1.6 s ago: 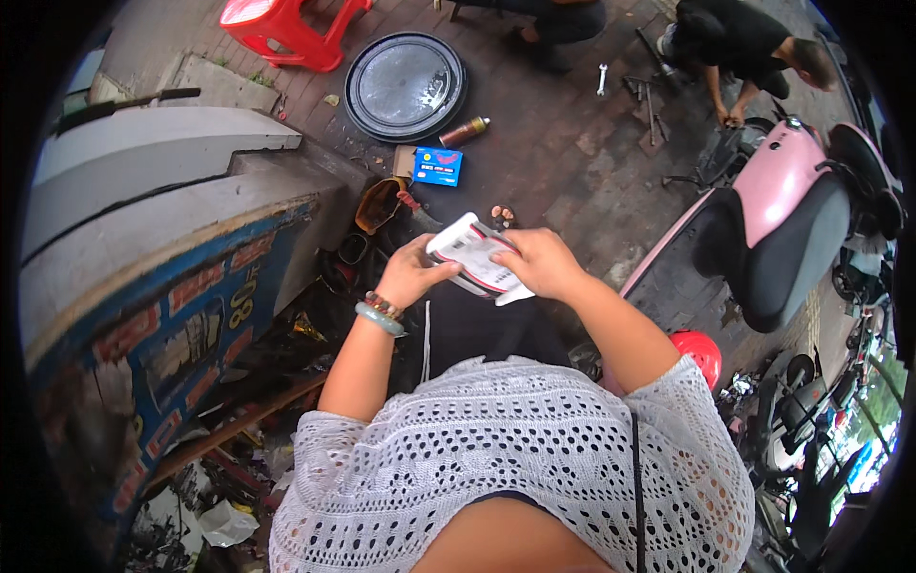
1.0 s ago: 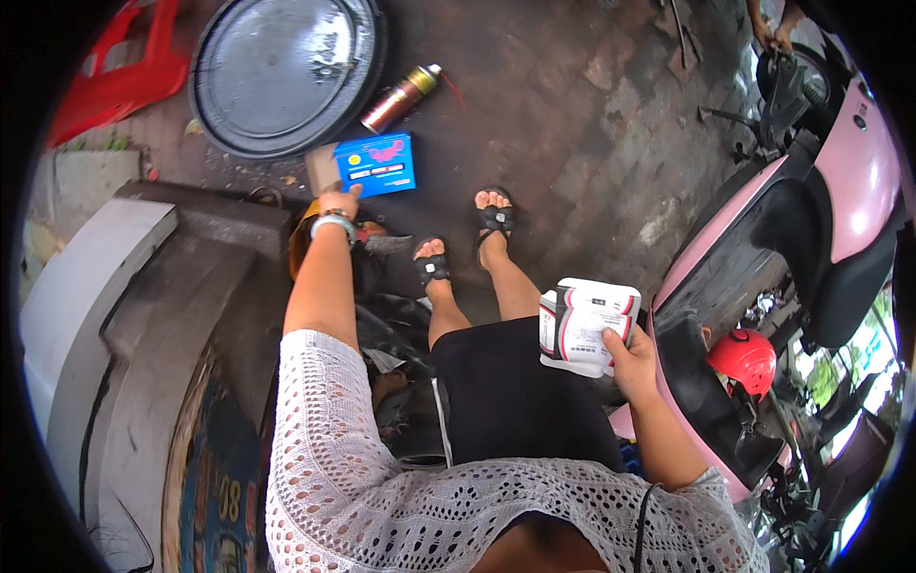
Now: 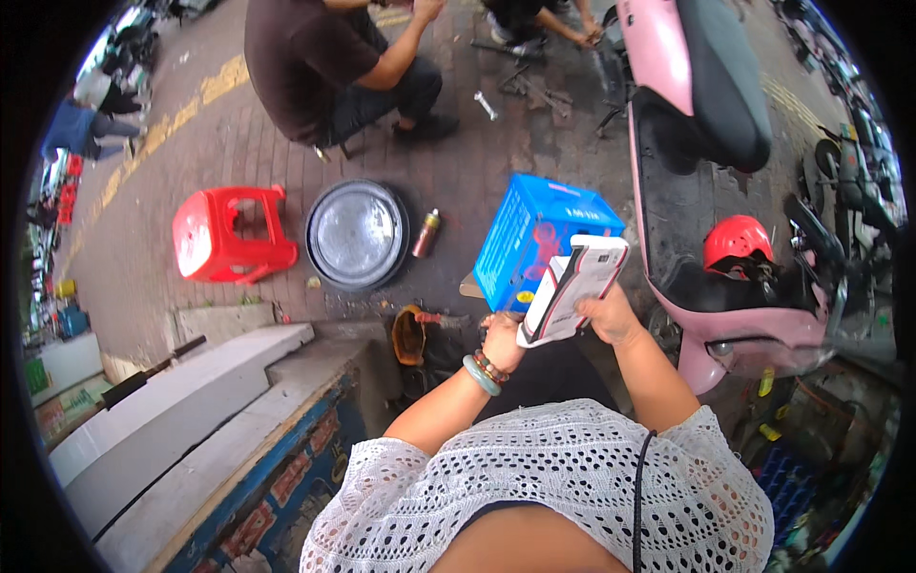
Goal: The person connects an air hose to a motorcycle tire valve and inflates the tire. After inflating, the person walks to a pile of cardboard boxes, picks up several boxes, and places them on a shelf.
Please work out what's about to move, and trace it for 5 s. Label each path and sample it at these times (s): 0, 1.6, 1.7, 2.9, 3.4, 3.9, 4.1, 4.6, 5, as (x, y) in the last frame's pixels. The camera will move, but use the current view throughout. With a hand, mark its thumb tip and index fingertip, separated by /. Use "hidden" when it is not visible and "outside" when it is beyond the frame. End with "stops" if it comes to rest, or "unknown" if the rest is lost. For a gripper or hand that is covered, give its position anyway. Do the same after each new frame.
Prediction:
white flattened carton with red trim: (572, 289) (708, 542) (709, 541) outside outside outside outside hidden hidden
blue cardboard box: (541, 241) (732, 545) (732, 543) outside outside outside outside outside hidden
left hand: (538, 319)/(543, 301) (734, 543)/(744, 533) (733, 542)/(739, 534) outside outside outside outside outside outside
right hand: (573, 302)/(573, 259) (708, 543)/(728, 545) (707, 543)/(726, 545) outside outside outside outside outside outside

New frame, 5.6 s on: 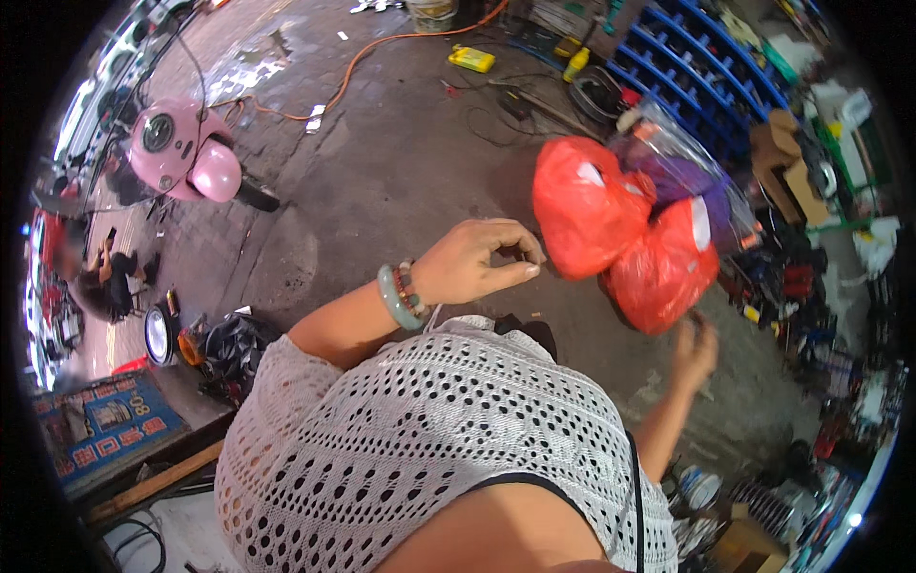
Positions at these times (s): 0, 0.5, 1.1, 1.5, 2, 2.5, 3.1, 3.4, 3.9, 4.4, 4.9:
long metal pipe: (555, 115) (555, 115) (555, 115) (555, 115) (555, 115) (546, 125) (549, 84) (598, 58) (675, 67) (674, 111) (680, 102)
left hand: (532, 273)/(528, 261) (433, 75)/(432, 73) (381, 19)/(381, 19) (448, 2)/(447, 5) (517, 34)/(514, 35) (511, 74)/(509, 73) (514, 61)/(513, 60) (510, 59)/(508, 58) (538, 58)/(535, 57) (549, 69)/(548, 70) (535, 75)/(533, 75)
right hand: (686, 322)/(698, 312) (462, 107)/(461, 99) (426, 42)/(429, 42) (494, 56)/(498, 60) (572, 110)/(577, 115) (562, 139)/(572, 146) (563, 95)/(562, 100) (610, 66)/(606, 67) (686, 70)/(686, 71) (703, 107)/(705, 105) (552, 97)/(552, 91)

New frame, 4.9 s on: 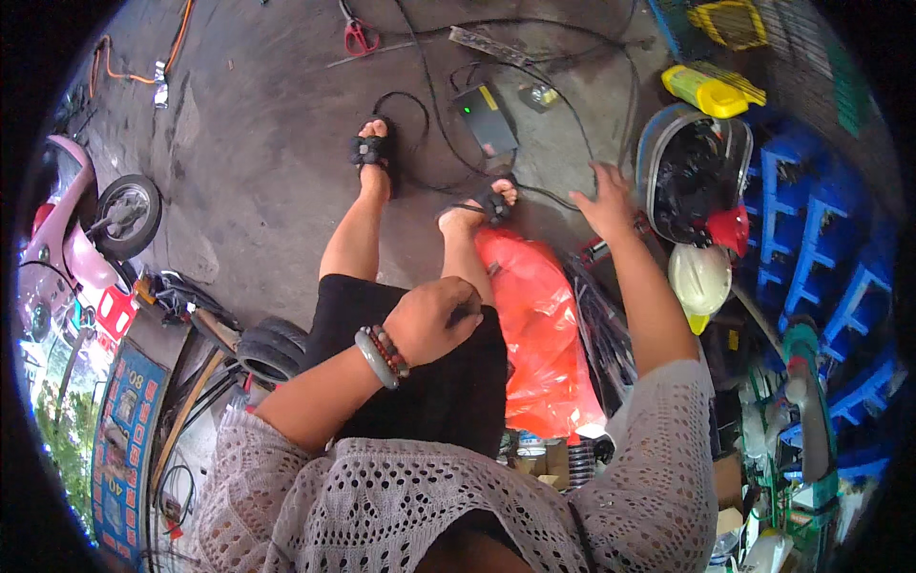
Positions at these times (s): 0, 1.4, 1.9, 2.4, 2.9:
black battery charger with cable: (487, 120) (372, 287) (210, 327) (66, 357) hidden
left hand: (473, 320)/(471, 306) (341, 385)/(309, 243) (190, 418)/(151, 319) (52, 394)/(46, 362) unknown
right hand: (572, 194)/(593, 161) (353, 335)/(362, 257) (208, 410)/(150, 332) unknown

